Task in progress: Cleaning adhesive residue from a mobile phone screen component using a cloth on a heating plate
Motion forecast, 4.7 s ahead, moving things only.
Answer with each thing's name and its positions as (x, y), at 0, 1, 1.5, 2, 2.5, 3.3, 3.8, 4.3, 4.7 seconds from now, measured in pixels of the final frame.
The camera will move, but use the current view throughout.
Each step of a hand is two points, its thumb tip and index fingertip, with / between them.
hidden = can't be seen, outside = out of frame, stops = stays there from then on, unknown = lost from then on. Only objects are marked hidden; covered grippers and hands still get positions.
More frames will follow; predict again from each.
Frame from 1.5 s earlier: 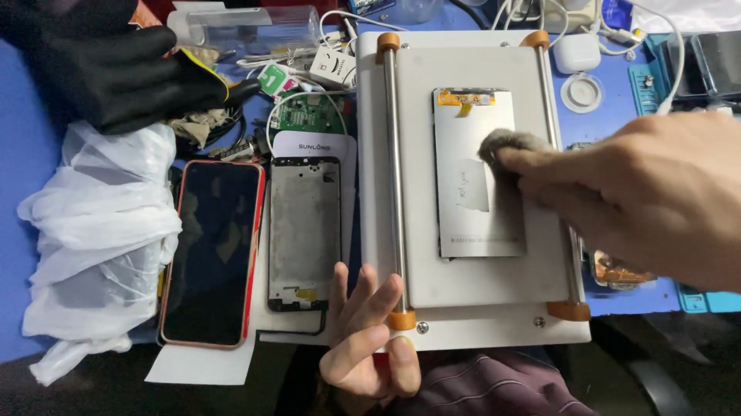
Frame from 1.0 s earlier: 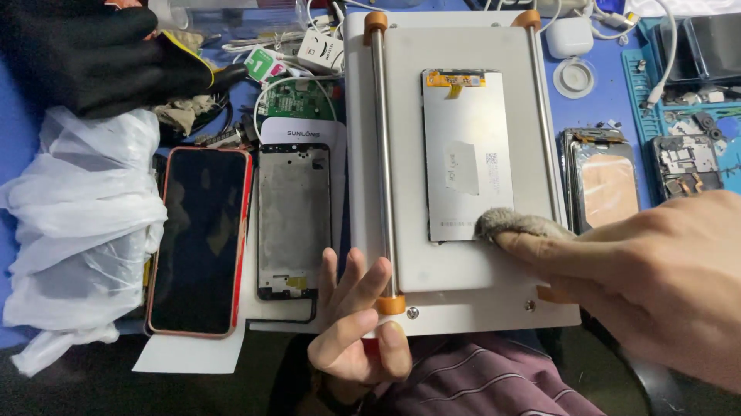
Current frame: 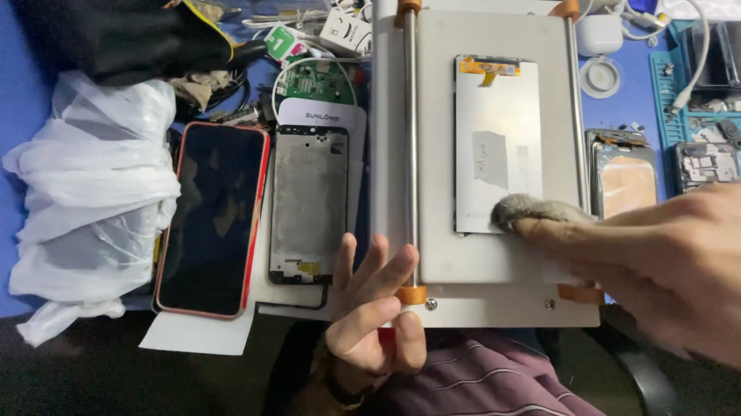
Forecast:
grey cleaning cloth: (533, 213) (493, 201) (515, 209) (474, 149) (479, 193) (652, 51) (560, 247) (500, 373) (578, 391)
left hand: (401, 317)/(391, 315) (399, 316)/(389, 314) (402, 315)/(397, 309) (397, 311)/(392, 311) (401, 316)/(393, 315) (402, 318)/(392, 317) outside/(493, 398) (526, 376)/(503, 348) outside/(552, 387)
right hand: (571, 268)/(520, 231) (532, 254)/(477, 217) (550, 272)/(498, 222) (493, 206)/(463, 180) (509, 253)/(453, 203) (658, 89)/(636, 114) (584, 415)/(576, 413) (521, 371)/(529, 365) (611, 373)/(609, 353)

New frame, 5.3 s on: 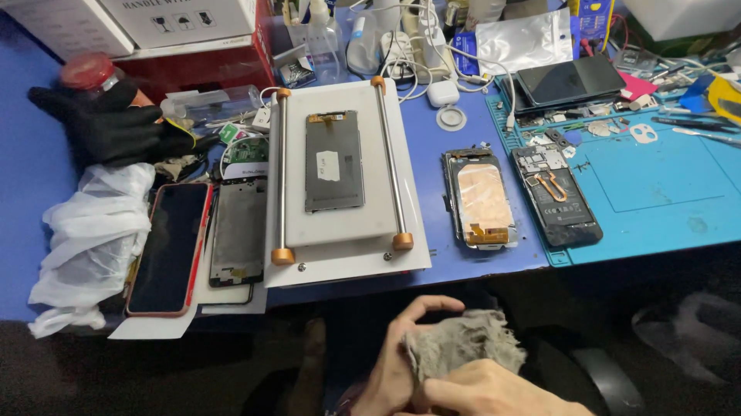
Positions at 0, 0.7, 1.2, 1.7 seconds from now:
grey cleaning cloth: (461, 347) (458, 367) (465, 355) (466, 364)
left hand: (459, 343)/(458, 311) (421, 349)/(421, 348) (324, 363)/(363, 327) (420, 351)/(428, 340)
right hand: outside/(417, 413) (483, 362)/(491, 360) (502, 334)/(481, 324) (484, 378)/(463, 333)

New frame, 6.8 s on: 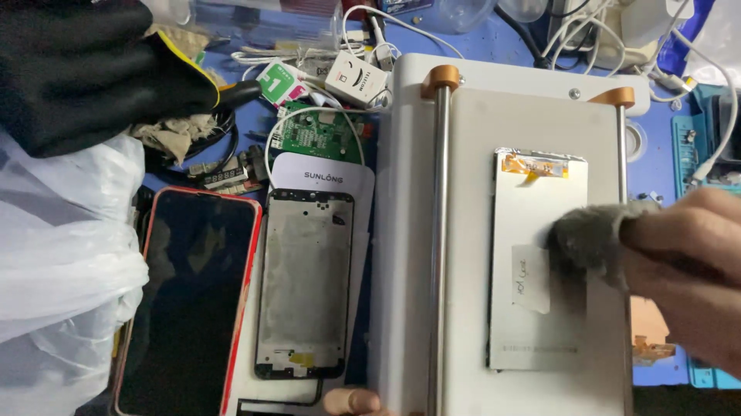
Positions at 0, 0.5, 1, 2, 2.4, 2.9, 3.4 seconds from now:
grey cleaning cloth: (594, 239) (598, 264) (585, 202) (573, 359) (528, 300) (554, 278) (552, 266)
right hand: (637, 256)/(602, 256) (645, 259)/(592, 270) (655, 202)/(597, 223) (630, 402)/(580, 381) (566, 330)/(550, 320) (619, 292)/(573, 296) (609, 278)/(577, 282)

